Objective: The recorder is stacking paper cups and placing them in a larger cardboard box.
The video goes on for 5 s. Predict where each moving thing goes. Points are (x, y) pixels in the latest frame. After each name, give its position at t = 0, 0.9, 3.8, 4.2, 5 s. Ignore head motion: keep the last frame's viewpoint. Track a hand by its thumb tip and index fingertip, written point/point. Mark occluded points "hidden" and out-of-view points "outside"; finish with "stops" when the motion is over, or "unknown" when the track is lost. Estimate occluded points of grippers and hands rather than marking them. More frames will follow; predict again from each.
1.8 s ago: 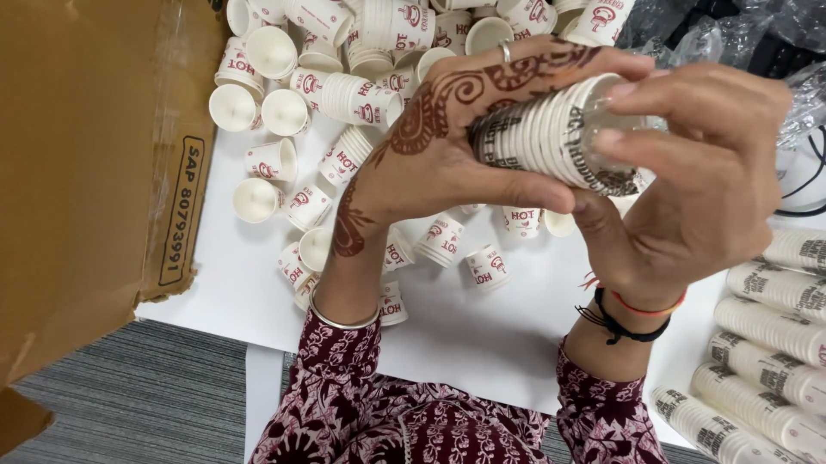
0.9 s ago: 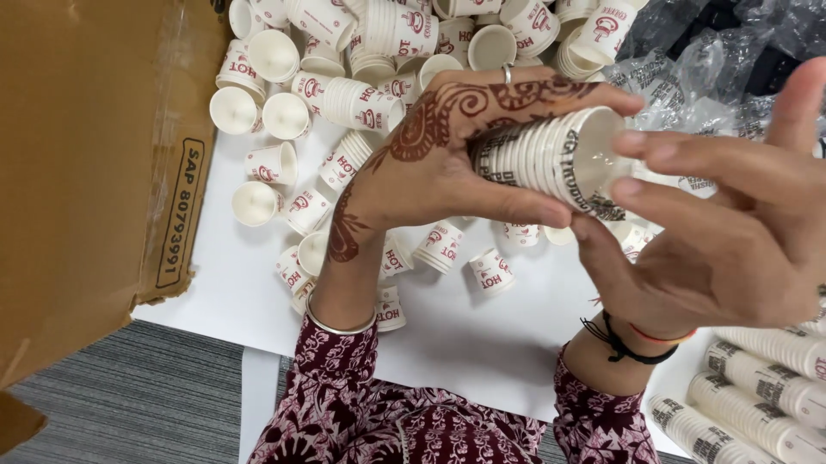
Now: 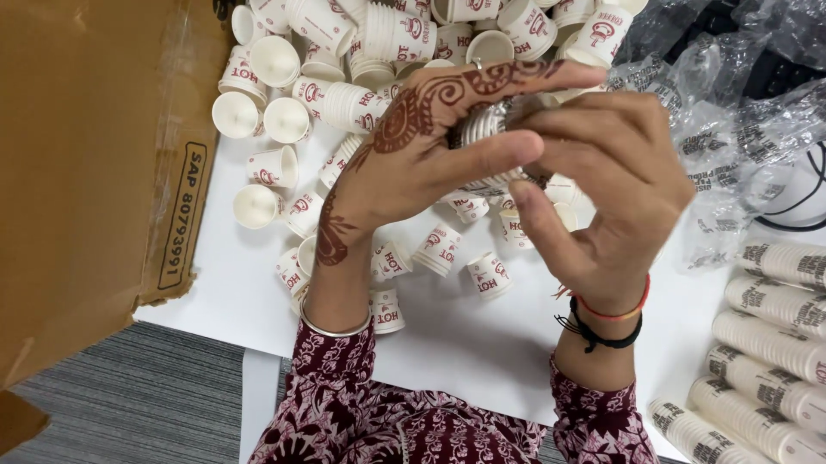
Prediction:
cup stack wrapped in printed plastic: (497, 144) (529, 173) (755, 317) stops
white paper cup with red print: (488, 275) (488, 275) (488, 275) (488, 275) (491, 255)
white paper cup with red print: hidden hidden (475, 280) (475, 280) (427, 278)
white paper cup with red print: hidden hidden (690, 240) (659, 243) (535, 203)
white paper cup with red print: (390, 260) (390, 260) (390, 260) (390, 260) (407, 214)
left hand: (530, 168)/(563, 91) (472, 25)/(565, 43) unknown
right hand: (511, 176)/(524, 144) (621, 140)/(644, 112) (652, 273)/(738, 259) (641, 249)/(702, 227) (464, 259)/(520, 208)

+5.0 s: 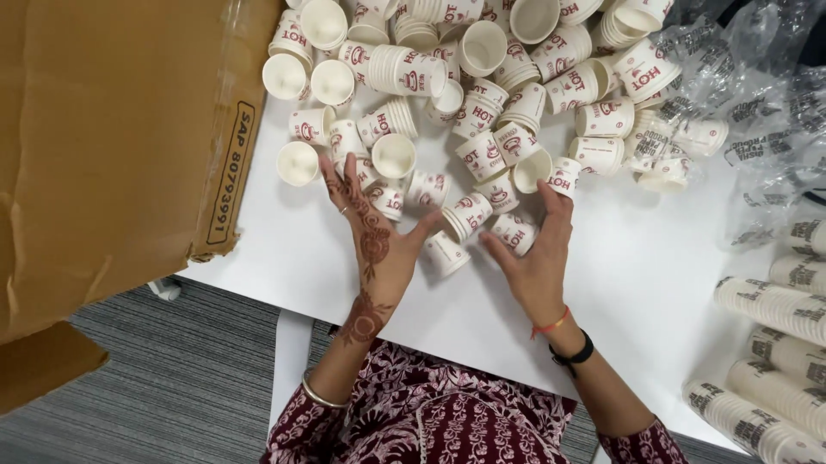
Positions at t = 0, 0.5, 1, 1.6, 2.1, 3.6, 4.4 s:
tall stack of white paper cups: (407, 71) (407, 71) (407, 71) (407, 71) (417, 55) (422, 91) (452, 67)
white paper cup with red print: (512, 233) (502, 205) (508, 208) stops
white paper cup with red print: (445, 253) (424, 265) (442, 223) (424, 217) stops
few nested paper cups with red print: (467, 214) (456, 180) stops
white paper cup with red print: (561, 178) (566, 136) (573, 132) (566, 131) (566, 131) hidden hidden
white paper cup with red print: (427, 188) (443, 141) (443, 141) (443, 141) (443, 141) hidden hidden
left hand: (445, 213)/(342, 154) (415, 226)/(353, 184) (476, 236)/(441, 175) (461, 245)/(413, 181) (415, 68)/outside (379, 10)/(452, 2) (462, 37)/(462, 2)
right hand: (484, 236)/(545, 184) (534, 177)/(573, 144) (548, 167)/(575, 145) (533, 140)/(559, 113) (431, 76)/(427, 20) (460, 24)/outside (494, 17)/(515, 12)

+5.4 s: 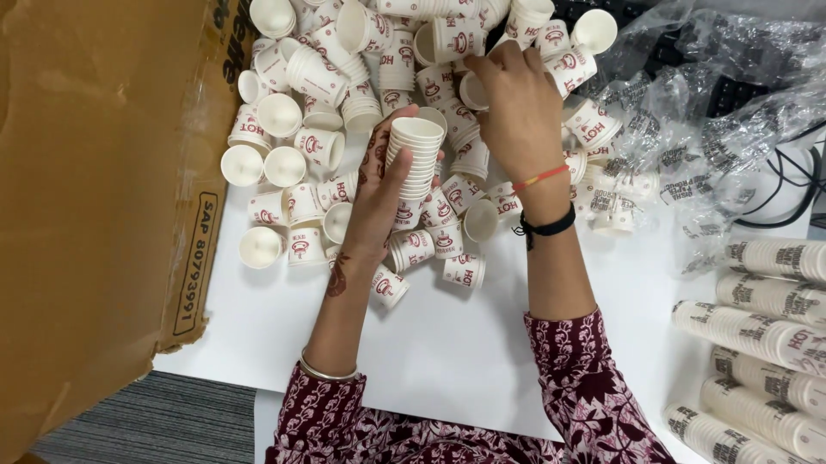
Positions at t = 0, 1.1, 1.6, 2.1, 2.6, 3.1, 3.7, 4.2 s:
tall stack of white paper cups: (412, 168) (449, 180) (450, 180) (456, 181) (455, 181) (461, 166) (594, 242) (708, 269)
clear printed plastic sleeve: hidden hidden hidden hidden hidden hidden (665, 198) (649, 210)
short stack of paper cups: (569, 70) (569, 70) (569, 70) (556, 88) (513, 111) hidden hidden hidden
left hand: (405, 146)/(412, 111) (448, 181)/(448, 147) (452, 182)/(451, 150) (456, 187)/(452, 153) (457, 187)/(452, 154) (454, 189)/(452, 152) (584, 276)/(577, 207) (619, 237)/(615, 172)
right hand: (485, 116)/(469, 65) (586, 116)/(608, 48) (554, 58)/outside (557, 115)/(565, 94) (556, 126)/(558, 106) (509, 176)/(501, 144) (534, 287)/(675, 222) (668, 288)/(787, 259)

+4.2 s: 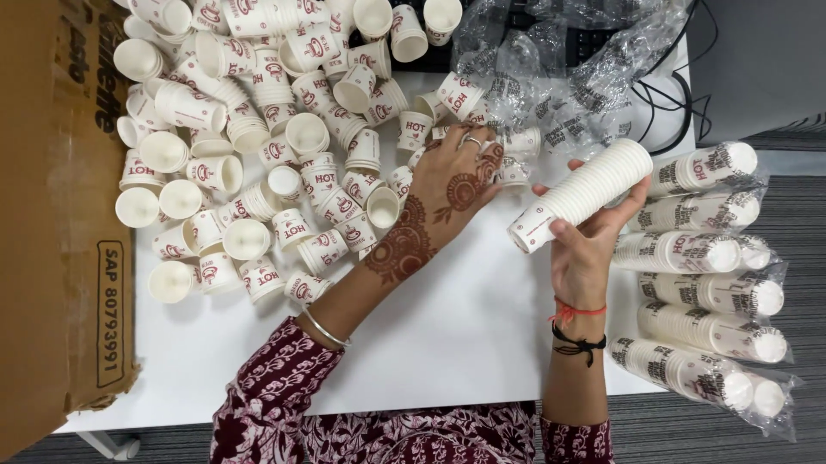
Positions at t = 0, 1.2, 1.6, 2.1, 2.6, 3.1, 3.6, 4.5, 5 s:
tall stack of white paper cups: (581, 193) (492, 84) (445, 108) (434, 112) (444, 97) (420, 85) (469, 97) (516, 103) (783, 126)
clear printed plastic sleeve: (514, 155) (306, 47) (278, 75) (307, 61) (248, 84) (326, 177) (400, 213) (412, 239) (611, 211)
crumpled bunch of plastic sleeves: hidden hidden hidden hidden hidden hidden hidden outside (422, 3)
left hand: (502, 187)/(480, 129) (364, 122)/(339, 92) (327, 153)/(298, 97) (343, 161)/(308, 98) (329, 173)/(292, 97) (444, 218)/(411, 141) unknown
right hand: (547, 220)/(642, 166) (449, 118)/(622, 63) (397, 121)/(491, 63) (378, 144)/(418, 82) (392, 144)/(437, 80) (442, 99)/(449, 59) (501, 94)/(460, 79) (555, 109)/(502, 86) (806, 200)/(751, 110)

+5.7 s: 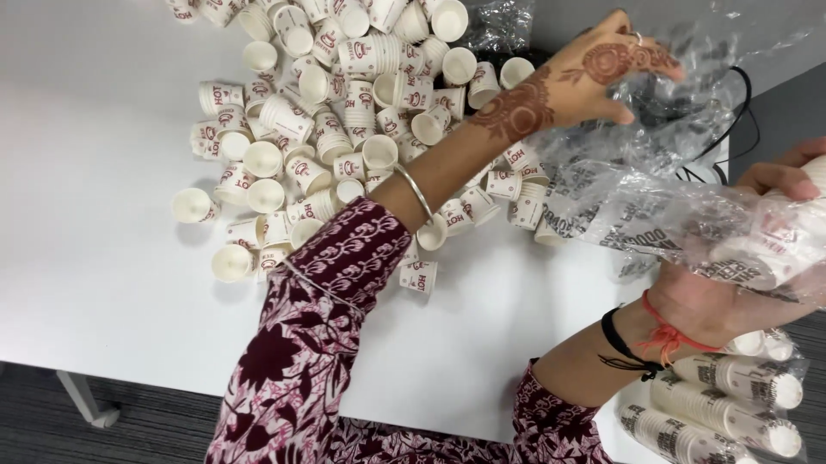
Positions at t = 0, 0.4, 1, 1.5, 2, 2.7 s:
tall stack of white paper cups: (785, 232) (736, 253) (601, 164) (515, 144) (475, 152) (441, 183)
clear printed plastic sleeve: (652, 219) (626, 211) (503, 221) (449, 189) (438, 177) hidden
crumpled bunch of plastic sleeves: (671, 103) (558, 135) stops
left hand: (630, 128)/(675, 74) (574, 78)/(580, 58) (508, 254)/(492, 171) (474, 208)/(455, 160) (473, 210)/(448, 141) (478, 214)/(460, 124)
right hand: (688, 253)/(807, 168) (715, 218)/(736, 186) (607, 183)/(685, 164) (472, 186)/(594, 132) (513, 161)/(520, 119) (457, 199)/(446, 184)

